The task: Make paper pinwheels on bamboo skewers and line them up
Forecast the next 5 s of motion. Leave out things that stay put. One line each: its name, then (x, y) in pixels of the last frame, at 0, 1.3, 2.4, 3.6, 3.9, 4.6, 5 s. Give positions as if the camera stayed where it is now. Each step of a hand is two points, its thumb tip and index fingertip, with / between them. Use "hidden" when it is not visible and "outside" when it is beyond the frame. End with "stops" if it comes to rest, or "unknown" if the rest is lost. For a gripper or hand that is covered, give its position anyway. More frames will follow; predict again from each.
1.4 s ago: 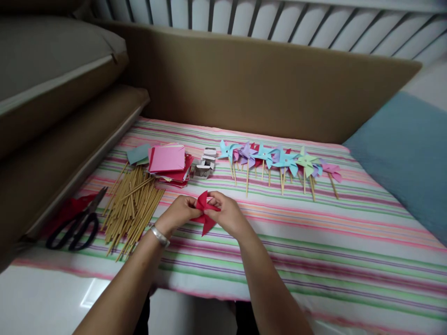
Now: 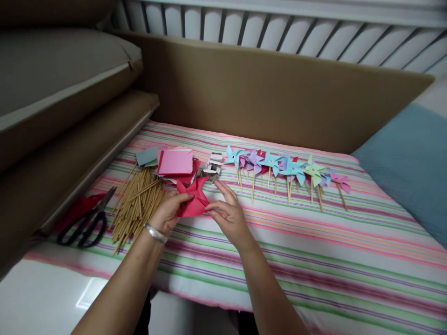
red paper pinwheel: (193, 198) (206, 206) (122, 172) (139, 172) (140, 172) (144, 174) (151, 175)
left hand: (198, 196)/(195, 194) (211, 207)/(210, 205) (124, 173)/(121, 171) (139, 174)/(138, 166) (141, 174)/(141, 167) (146, 176)/(146, 169) (154, 179)/(152, 173)
right hand: (210, 210)/(205, 211) (212, 207)/(210, 207) (201, 178)/(205, 175) (201, 185)/(204, 181) (202, 187)/(205, 184) (213, 182)/(208, 181) (209, 213)/(203, 212)

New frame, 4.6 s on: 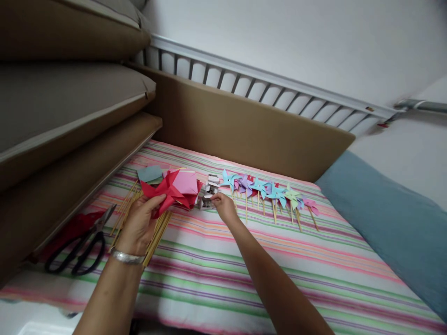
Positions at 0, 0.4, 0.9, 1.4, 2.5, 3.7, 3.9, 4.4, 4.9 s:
red paper pinwheel: (166, 194) (172, 195) (180, 198) (192, 207) (222, 218) (224, 221) stops
left hand: (169, 196)/(167, 189) (175, 198)/(172, 193) (183, 200)/(179, 195) (196, 206)/(192, 202) (225, 220)/(225, 215) (228, 222)/(228, 219) stops
right hand: (214, 203)/(209, 201) (211, 233)/(205, 233) (212, 230)/(210, 233) (212, 236)/(206, 236) (225, 223)/(222, 221) (226, 222)/(226, 223) stops

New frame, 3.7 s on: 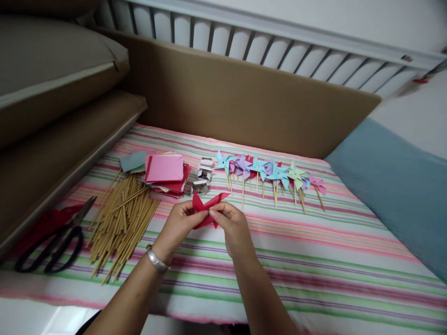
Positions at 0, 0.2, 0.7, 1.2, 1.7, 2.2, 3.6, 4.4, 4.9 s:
red paper pinwheel: (207, 209) (209, 208) (209, 210) (209, 210) (204, 211) (209, 254) (206, 225) (212, 220) (210, 218)
bamboo skewer: hidden hidden hidden hidden hidden hidden (220, 208) (208, 207) (208, 206)
left hand: (211, 211)/(212, 207) (212, 211)/(212, 205) (211, 211)/(210, 207) (211, 211)/(209, 207) (207, 210)/(207, 205) (199, 254)/(201, 244) (203, 219)/(200, 219) (207, 215)/(209, 216) (205, 212)/(208, 210)
right hand: (210, 211)/(211, 211) (211, 210)/(212, 210) (211, 210)/(212, 210) (210, 209)/(211, 211) (211, 211)/(213, 209) (185, 231)/(197, 236) (222, 203)/(218, 199) (212, 208)/(208, 209) (212, 207)/(207, 210)

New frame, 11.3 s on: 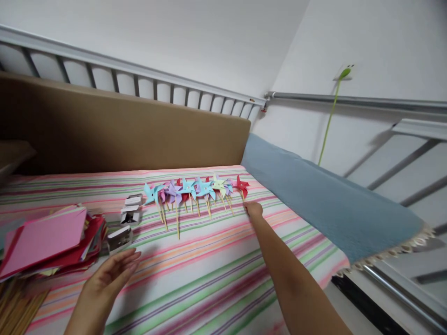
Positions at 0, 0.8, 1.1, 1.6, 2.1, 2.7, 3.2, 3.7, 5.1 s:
red paper pinwheel: (241, 186) (234, 188) stops
pink paper square: (46, 238) (46, 238) (46, 238) (45, 240) (42, 238) (40, 237) (39, 240) outside (95, 258)
left hand: (139, 263)/(135, 251) (115, 268)/(115, 257) (20, 289)/(29, 273) outside outside outside outside outside (79, 264)/(99, 252)
right hand: (243, 200)/(246, 198) (238, 205)/(238, 206) (141, 232)/(139, 231) (62, 256)/(54, 244) (60, 247)/(56, 251) (67, 243)/(62, 255) (71, 241)/(64, 254) (44, 262)/(15, 261) (119, 267)/(109, 268)

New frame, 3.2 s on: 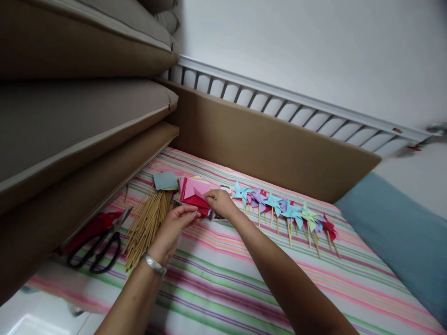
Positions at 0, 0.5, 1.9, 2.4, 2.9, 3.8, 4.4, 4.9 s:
pink paper square: (197, 189) (199, 192) (235, 219) (219, 223) (231, 217) (218, 215) (223, 218) (231, 225)
left hand: (198, 212)/(197, 209) (187, 196)/(204, 202) (235, 217)/(237, 216) (218, 220)/(220, 214) (216, 210)/(224, 209) (217, 215)/(214, 210) (227, 221)/(223, 217) (235, 228)/(233, 225)
right hand: (209, 198)/(204, 204) (222, 206)/(213, 198) (241, 233)/(236, 230) (240, 237)/(234, 222) (241, 234)/(236, 230) (235, 236)/(229, 229) (230, 235)/(227, 235) (233, 233)/(232, 234)

